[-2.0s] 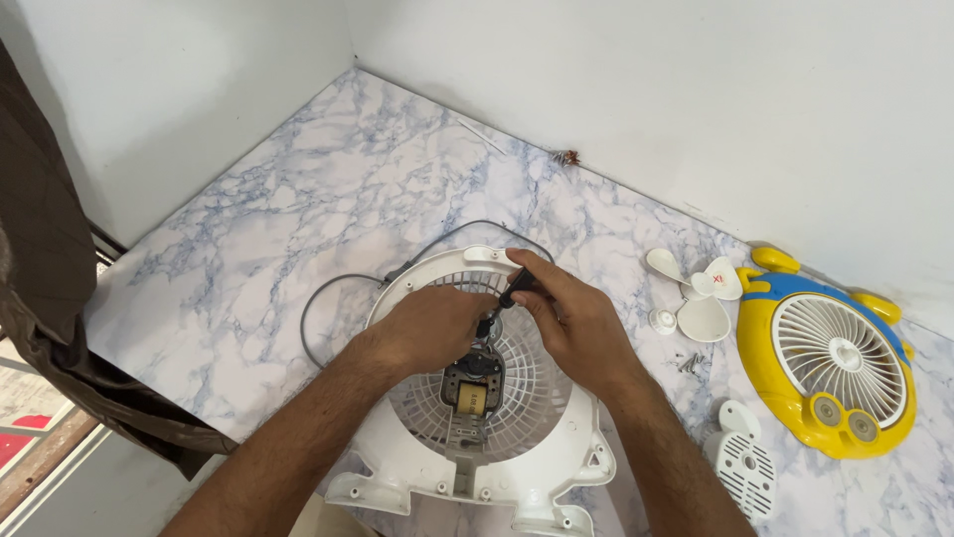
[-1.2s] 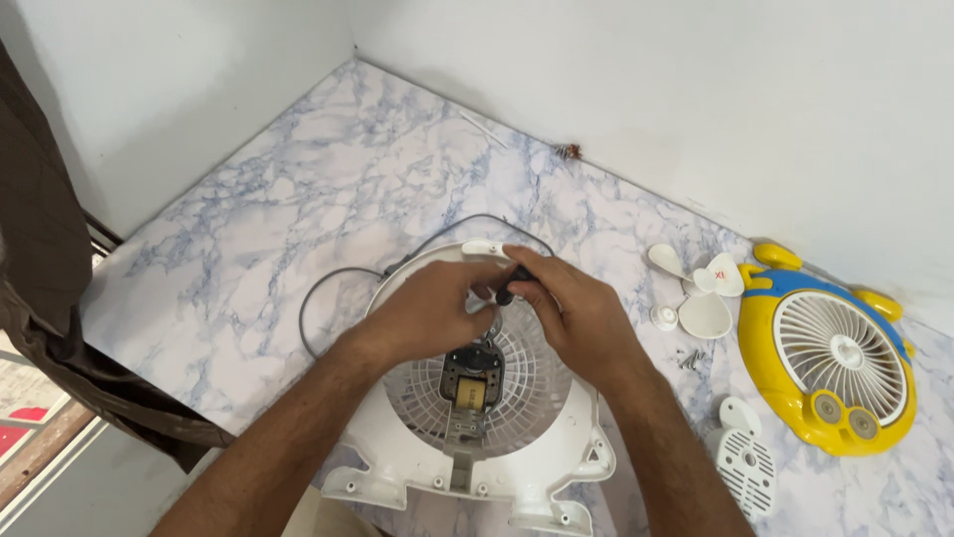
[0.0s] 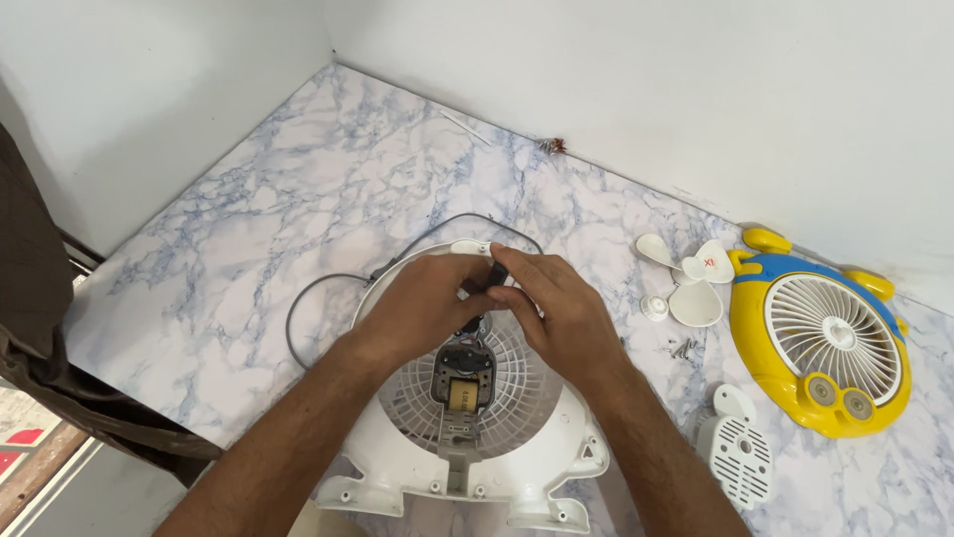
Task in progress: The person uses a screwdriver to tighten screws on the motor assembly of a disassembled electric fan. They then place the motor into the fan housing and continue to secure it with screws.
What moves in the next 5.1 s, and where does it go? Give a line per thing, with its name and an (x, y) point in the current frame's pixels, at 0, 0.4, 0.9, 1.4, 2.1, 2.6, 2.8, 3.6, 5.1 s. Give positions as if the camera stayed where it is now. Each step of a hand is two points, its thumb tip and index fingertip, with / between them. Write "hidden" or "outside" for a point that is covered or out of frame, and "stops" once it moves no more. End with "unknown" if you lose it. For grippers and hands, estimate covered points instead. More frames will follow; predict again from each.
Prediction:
black-handled screwdriver: (493, 283) (495, 289) (499, 289) (490, 287) (493, 288) (491, 291) (490, 289) (481, 304) (474, 298)
left hand: (504, 305)/(496, 291) (506, 313)/(502, 295) (502, 312)/(502, 298) (502, 310)/(502, 283) (493, 306)/(503, 281) (493, 305)/(496, 283) (489, 307)/(494, 285) (473, 319)/(466, 308) (475, 320)/(471, 314)
right hand: (498, 294)/(499, 250) (519, 298)/(494, 261) (504, 298)/(506, 261) (504, 292)/(497, 260) (505, 290)/(494, 259) (497, 301)/(490, 262) (501, 298)/(493, 263) (498, 312)/(487, 272) (478, 309)/(469, 271)

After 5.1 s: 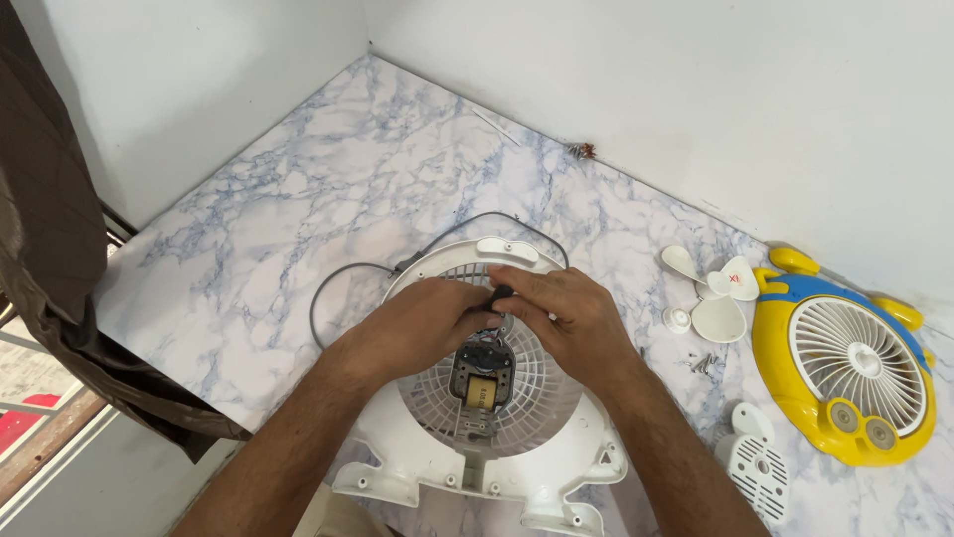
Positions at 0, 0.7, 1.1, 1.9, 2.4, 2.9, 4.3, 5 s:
black-handled screwdriver: (498, 300) (493, 307) (501, 307) (540, 332) (537, 353) (570, 372) (564, 383) (562, 348)
left hand: (497, 322)/(492, 315) (500, 333)/(496, 318) (488, 337)/(480, 329) (490, 360)/(489, 356) (494, 363)/(486, 364) (481, 430)/(501, 337) (458, 401)/(496, 334) (455, 368)/(491, 309)
right hand: (501, 311)/(494, 272) (501, 319)/(491, 282) (510, 312)/(503, 266) (559, 338)/(555, 288) (551, 358)/(542, 309) (585, 374)/(580, 320) (583, 383)/(578, 329) (584, 358)/(582, 313)

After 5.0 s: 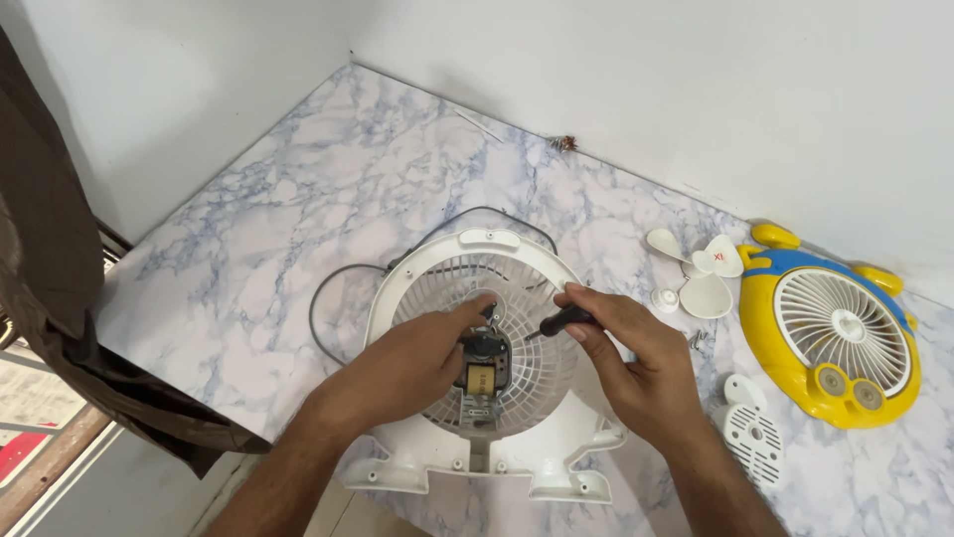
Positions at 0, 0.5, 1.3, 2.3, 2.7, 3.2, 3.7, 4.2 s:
black-handled screwdriver: (553, 324) (539, 332) (534, 327) (552, 327) (570, 321) (580, 315) (561, 320) (559, 322)
left hand: (452, 353)/(484, 294) (451, 350)/(483, 322) (469, 351)/(483, 325) (414, 303)/(415, 265) (407, 347)/(413, 299) (401, 337)/(414, 303) stops
right hand: (574, 332)/(569, 288) (562, 338)/(556, 292) (557, 337)/(553, 292) (580, 320)/(582, 279) (591, 303)/(597, 272) (615, 294)/(623, 265) (584, 308)/(591, 277) (581, 311)/(587, 278)

